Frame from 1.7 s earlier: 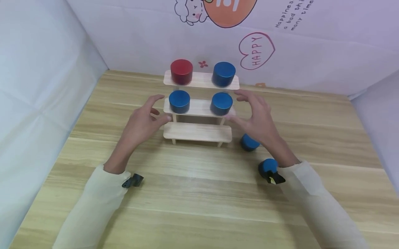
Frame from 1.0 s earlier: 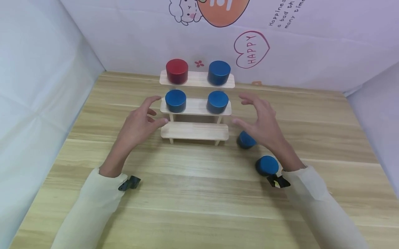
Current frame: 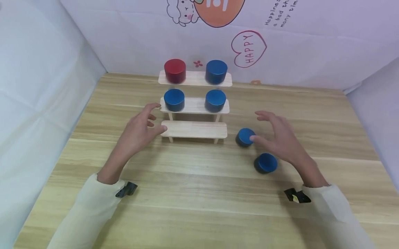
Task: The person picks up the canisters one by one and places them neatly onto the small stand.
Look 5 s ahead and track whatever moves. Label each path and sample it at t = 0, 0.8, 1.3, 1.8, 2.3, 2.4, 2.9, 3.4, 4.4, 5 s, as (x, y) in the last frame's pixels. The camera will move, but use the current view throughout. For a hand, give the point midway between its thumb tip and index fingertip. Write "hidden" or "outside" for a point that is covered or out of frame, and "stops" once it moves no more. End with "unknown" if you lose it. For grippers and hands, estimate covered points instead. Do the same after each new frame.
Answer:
blue round metal canister: (266, 163) (266, 163) (266, 163) (266, 163) (266, 163) (266, 163) (266, 163) (265, 164) (264, 156) (255, 151)
left hand: (166, 116) (167, 124) (168, 126) stops
right hand: (257, 125) (275, 139) (278, 148) (280, 154) (277, 159) (275, 160) (270, 162) (269, 163) (267, 155) (258, 150)

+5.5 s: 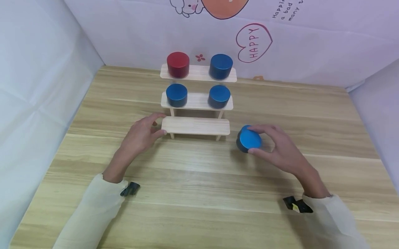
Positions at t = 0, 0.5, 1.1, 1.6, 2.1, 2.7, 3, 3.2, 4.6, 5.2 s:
blue round metal canister: (249, 140) (237, 134) (223, 129) (207, 128) (195, 127) (183, 125) (180, 124) (180, 123) (177, 122) (176, 122)
right hand: (252, 140) (241, 132) (227, 128) (210, 126) (197, 126) (186, 124) (183, 124) (183, 122) (179, 120) (185, 122)

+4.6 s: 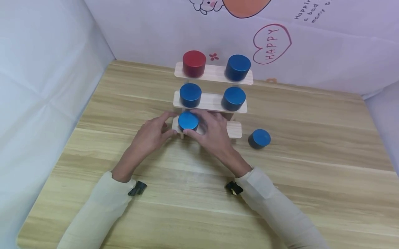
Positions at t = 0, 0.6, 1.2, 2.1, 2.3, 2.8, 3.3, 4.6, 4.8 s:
right hand: (191, 121) (197, 123) (215, 126) (243, 127) (249, 127) (259, 124) (267, 124) (268, 134) (265, 135)

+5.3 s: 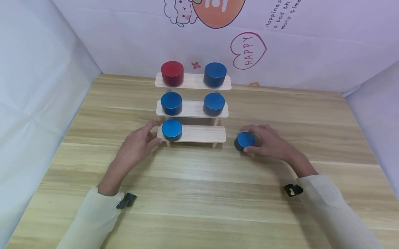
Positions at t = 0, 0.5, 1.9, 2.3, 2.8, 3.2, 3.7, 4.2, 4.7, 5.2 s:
blue round metal canister: (245, 142) (246, 141) (245, 136) (238, 134) (226, 135) (220, 133) (215, 131) (213, 130) stops
right hand: (246, 140) (247, 140) (246, 135) (239, 134) (226, 134) (221, 132) (217, 130) (215, 130) stops

